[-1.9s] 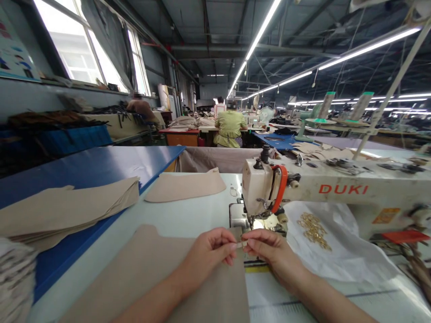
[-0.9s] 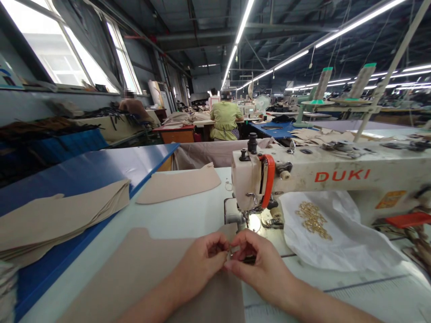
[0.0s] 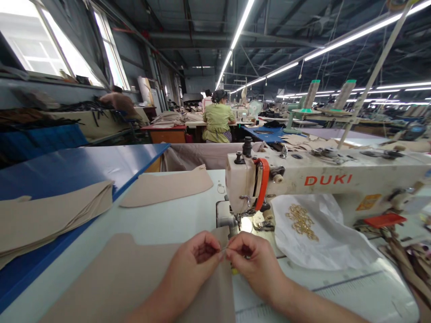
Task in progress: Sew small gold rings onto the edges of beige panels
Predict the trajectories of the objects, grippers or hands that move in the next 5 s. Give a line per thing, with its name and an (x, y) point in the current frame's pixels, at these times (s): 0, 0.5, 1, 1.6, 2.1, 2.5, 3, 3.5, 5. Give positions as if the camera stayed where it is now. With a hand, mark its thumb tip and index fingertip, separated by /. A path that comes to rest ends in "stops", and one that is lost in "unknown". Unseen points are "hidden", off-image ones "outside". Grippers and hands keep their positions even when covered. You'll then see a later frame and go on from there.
beige panel: (143, 287) (143, 287) (139, 297) (144, 306) (146, 308) (146, 303) (151, 290) (150, 291) (150, 294)
small beige fabric tab: (224, 251) (224, 254) (232, 255) (230, 244) (232, 243) hidden hidden hidden hidden
left hand: (223, 254)/(217, 254) (220, 256)/(216, 256) (214, 257)/(221, 241) (224, 253)/(228, 254) (225, 249)/(228, 258) (225, 248)/(230, 256) (225, 248)/(229, 257) (226, 246)/(230, 254) (228, 245)/(231, 253)
right hand: (227, 255)/(229, 259) (228, 255)/(226, 261) (240, 256)/(238, 259) (228, 249)/(232, 252) (235, 245)/(235, 254) (244, 277)/(237, 272) (235, 284)/(234, 282) (236, 292)/(242, 290) (231, 272)/(232, 269)

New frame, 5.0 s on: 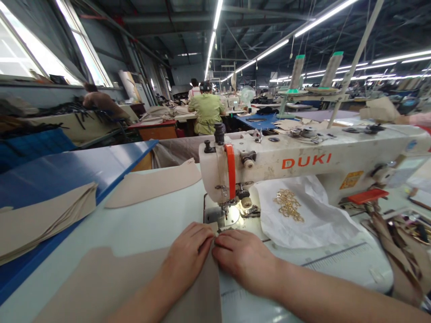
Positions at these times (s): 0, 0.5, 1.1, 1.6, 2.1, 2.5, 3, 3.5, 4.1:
beige panel: (135, 290) (127, 304) (128, 306) (161, 259) (166, 250) (162, 258) (159, 261) (161, 254) (160, 257)
left hand: (212, 236)/(216, 242) (210, 237)/(215, 243) (213, 241)/(220, 243) (224, 218)/(230, 221) (224, 213)/(228, 219) (221, 219)/(228, 217) (219, 227)/(230, 221) (219, 224)/(227, 217) (221, 220)/(226, 216)
right hand: (215, 261)/(217, 258) (216, 259)/(217, 256) (219, 256)/(222, 255) (231, 232)/(229, 229) (230, 227)/(228, 227) (229, 237)/(229, 236) (230, 240)/(229, 238) (229, 237)/(228, 235) (228, 235)/(227, 233)

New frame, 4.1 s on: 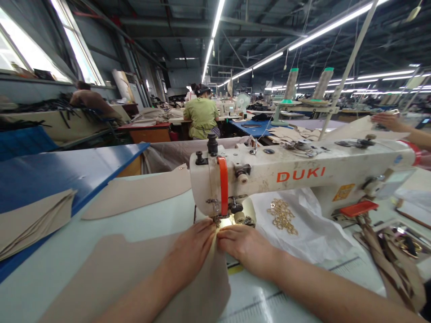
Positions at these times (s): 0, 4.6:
beige panel: (141, 280) outside
right hand: (220, 251)/(219, 248) outside/(179, 295)

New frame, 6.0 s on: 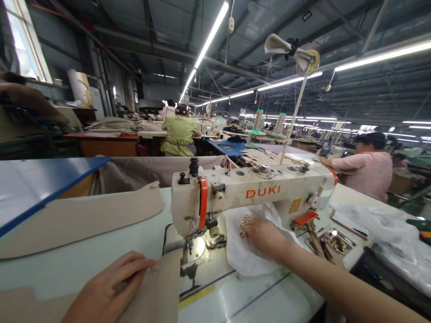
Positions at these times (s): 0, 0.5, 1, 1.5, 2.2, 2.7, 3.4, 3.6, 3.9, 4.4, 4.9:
beige panel: (114, 301) outside outside stops
small gold ring: hidden (227, 256) (173, 284) (172, 274) (171, 272) (167, 278) (160, 291) (160, 285) (159, 287) (156, 298) (159, 291)
small beige fabric tab: hidden hidden (160, 281) (160, 279) (162, 276) (162, 279) (155, 290) (152, 287) (152, 290) (154, 300) (162, 289)
left hand: (145, 269)/(155, 271) (148, 271)/(153, 269) (152, 288)/(152, 286) (152, 286)/(150, 290) (154, 282)/(153, 285) (158, 282)/(153, 285) (161, 287)/(153, 293) (154, 272)/(155, 276) (165, 288)/(162, 284) (155, 301)/(152, 300) (158, 294)/(148, 298)
right hand: (250, 233)/(247, 242) (229, 255)/(229, 253) (180, 288)/(186, 276) (174, 274)/(175, 271) (172, 271)/(172, 274) (169, 272)/(170, 269) (153, 290)/(167, 285) (157, 285)/(167, 281) (157, 285)/(167, 285) (152, 318)/(160, 301) (172, 288)/(172, 296)

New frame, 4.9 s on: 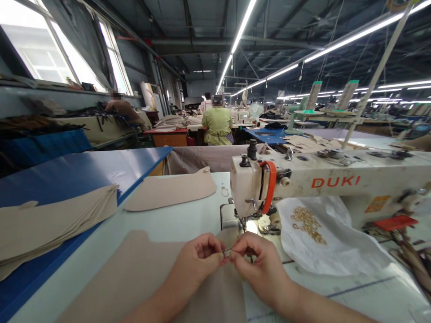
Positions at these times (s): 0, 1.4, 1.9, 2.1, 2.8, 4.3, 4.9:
beige panel: (155, 285) (155, 285) (157, 299) (154, 307) (153, 320) (161, 298) (162, 293)
small gold ring: (226, 255) (234, 262) (229, 251) (229, 249) hidden hidden hidden
small beige fabric tab: (228, 254) (237, 263) (235, 251) (235, 249) (239, 245) hidden hidden
left hand: (227, 257)/(218, 257) (228, 267)/(226, 264) (224, 266)/(227, 241) (224, 267)/(228, 244) (233, 251)/(237, 261) (235, 249)/(238, 258) (235, 248)/(240, 256)
right hand: (234, 255)/(236, 261) (247, 269)/(246, 272) (241, 254)/(242, 256) (235, 252)/(241, 254) unknown

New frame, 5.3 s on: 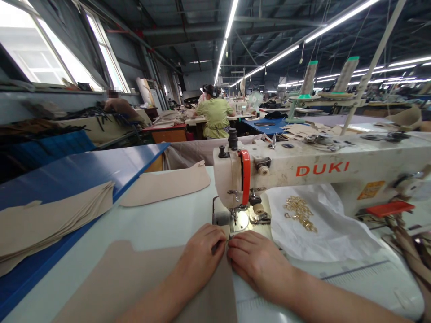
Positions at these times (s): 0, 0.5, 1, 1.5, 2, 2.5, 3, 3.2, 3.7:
beige panel: (148, 287) (148, 288) (149, 289) (146, 293) (142, 300) (165, 271) (171, 259) (170, 263) (168, 271)
left hand: (223, 240)/(226, 248) (223, 240)/(226, 248) (225, 239)/(229, 247) (223, 241)/(228, 247) (222, 245)/(229, 248) (233, 229)/(240, 231) (233, 221)/(238, 223) stops
right hand: (229, 261)/(226, 260) (229, 260)/(227, 260) (229, 259)/(228, 261) (229, 259)/(226, 258) (229, 261)/(230, 261) (238, 245)/(239, 243) (239, 238)/(238, 236) (239, 238)/(237, 235) (239, 245)/(237, 241)

